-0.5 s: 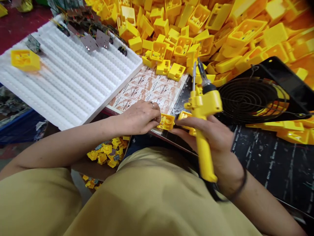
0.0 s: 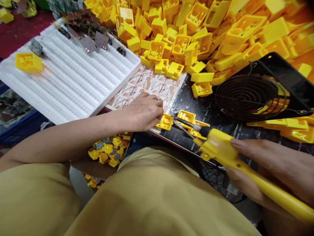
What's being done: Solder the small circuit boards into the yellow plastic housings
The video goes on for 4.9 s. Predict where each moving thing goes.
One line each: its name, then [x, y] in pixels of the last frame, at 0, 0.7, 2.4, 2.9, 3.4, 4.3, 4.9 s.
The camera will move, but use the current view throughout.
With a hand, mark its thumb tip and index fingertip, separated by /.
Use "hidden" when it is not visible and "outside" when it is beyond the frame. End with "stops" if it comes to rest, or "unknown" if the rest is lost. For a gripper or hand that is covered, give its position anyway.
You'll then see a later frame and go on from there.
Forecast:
yellow soldering gun: [231, 157] [215, 159] hidden hidden [240, 124] [178, 118] [220, 132]
yellow plastic housing: [29, 63] [29, 63] [31, 61] [104, 67] [162, 125] [164, 125] [164, 122]
small green circuit board: [36, 47] [36, 47] [36, 47] [120, 69] [161, 104] hidden hidden
left hand: [158, 118]/[155, 120] [158, 118]/[154, 120] [45, 65]/[19, 47] [104, 49]/[112, 61] [162, 100]/[159, 98] [155, 119]/[158, 121] [153, 121]/[153, 123]
right hand: [223, 160]/[237, 140] [204, 160]/[209, 160] unknown

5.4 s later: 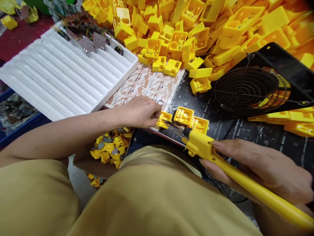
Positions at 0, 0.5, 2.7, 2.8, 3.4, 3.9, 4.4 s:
yellow soldering gun: [218, 159] [209, 156] [226, 120] [219, 114] [201, 110] [203, 115] [202, 118]
yellow plastic housing: hidden hidden hidden hidden [159, 110] [159, 109] [164, 116]
left hand: [153, 118]/[154, 121] [154, 118]/[153, 120] [120, 41]/[118, 27] [126, 40]/[124, 31] [154, 111]/[163, 109] [158, 110]/[163, 99] [164, 100]/[154, 89]
right hand: [202, 158]/[206, 144] [195, 155]/[204, 154] [206, 126]/[199, 116] [201, 123]/[196, 114] [183, 126]/[186, 114] [186, 129]/[187, 118] [184, 131]/[188, 118]

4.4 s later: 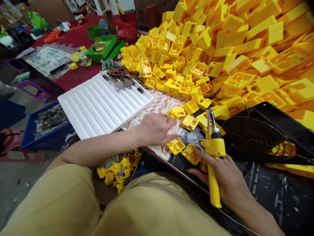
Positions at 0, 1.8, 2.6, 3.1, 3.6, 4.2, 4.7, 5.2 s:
yellow soldering gun: [213, 156] [223, 157] [219, 157] [216, 156] [201, 132] [211, 133] [210, 143] [210, 146]
white ridged foam tray: [104, 105] [100, 90] [96, 87] stops
small brown-backed circuit board: hidden hidden hidden [89, 90] [175, 136] [187, 139] [183, 137] [183, 147]
small brown-backed circuit boards: hidden hidden hidden [83, 98] [163, 132] [150, 103] [153, 109] [153, 109]
left hand: [177, 133]/[167, 121] [75, 110]/[79, 104] [104, 127]/[109, 118] [100, 95]/[107, 98] [172, 151]/[164, 148] [153, 114]/[147, 114] [177, 132]/[175, 133] [183, 141]/[180, 139]
right hand: [195, 165]/[198, 154] [204, 159]/[205, 151] [203, 157]/[202, 147] [196, 159]/[196, 150] [177, 144]/[188, 131] [182, 144]/[198, 132] [178, 149]/[190, 142] [178, 152]/[193, 147]

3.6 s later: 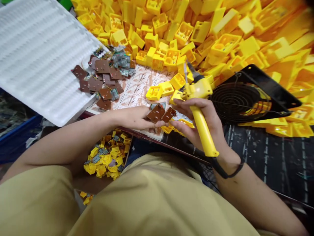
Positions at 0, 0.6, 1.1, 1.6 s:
yellow soldering gun: [197, 105] [208, 105] [209, 114] [209, 118]
small brown-backed circuit board: [169, 115] [182, 116] [179, 115] [180, 125]
small brown-backed circuit boards: [156, 113] [132, 81] [138, 87] [138, 87]
left hand: [167, 132]/[158, 130] [137, 95]/[131, 96] [173, 110]/[168, 111] [183, 118]/[177, 117]
right hand: [172, 124]/[182, 107] [176, 123]/[194, 106] [172, 128]/[189, 119] [173, 132]/[192, 123]

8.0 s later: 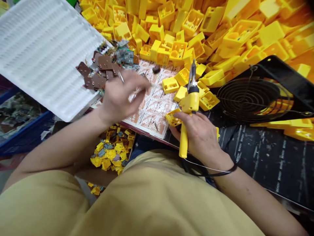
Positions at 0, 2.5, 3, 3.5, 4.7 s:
yellow soldering gun: [187, 111] [242, 151] [238, 153] [234, 156] [273, 143]
yellow plastic housing: [173, 118] [176, 125] stops
left hand: [142, 90]/[148, 87] [169, 120]/[165, 121] [167, 122]/[167, 125] [168, 124]/[165, 127] [167, 124]/[164, 125]
right hand: [172, 126]/[173, 117] [229, 150]/[239, 141] unknown

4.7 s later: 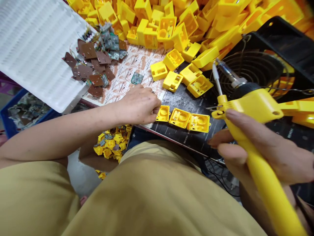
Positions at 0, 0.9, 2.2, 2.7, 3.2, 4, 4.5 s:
yellow soldering gun: [248, 128] [188, 109] hidden [212, 151] [227, 153] [234, 142] [239, 135]
yellow plastic housing: [163, 113] [148, 119] stops
yellow plastic housing: [180, 118] [180, 118] [169, 113] [168, 112] [169, 113] [167, 111] [167, 111]
left hand: [153, 113]/[150, 114] [123, 86]/[125, 79] [156, 107]/[156, 110] [158, 107]/[156, 109] [164, 110]/[158, 111] [149, 72]/[146, 78] [162, 96]/[161, 98]
right hand: [215, 136]/[216, 114] [174, 124]/[172, 114] unknown

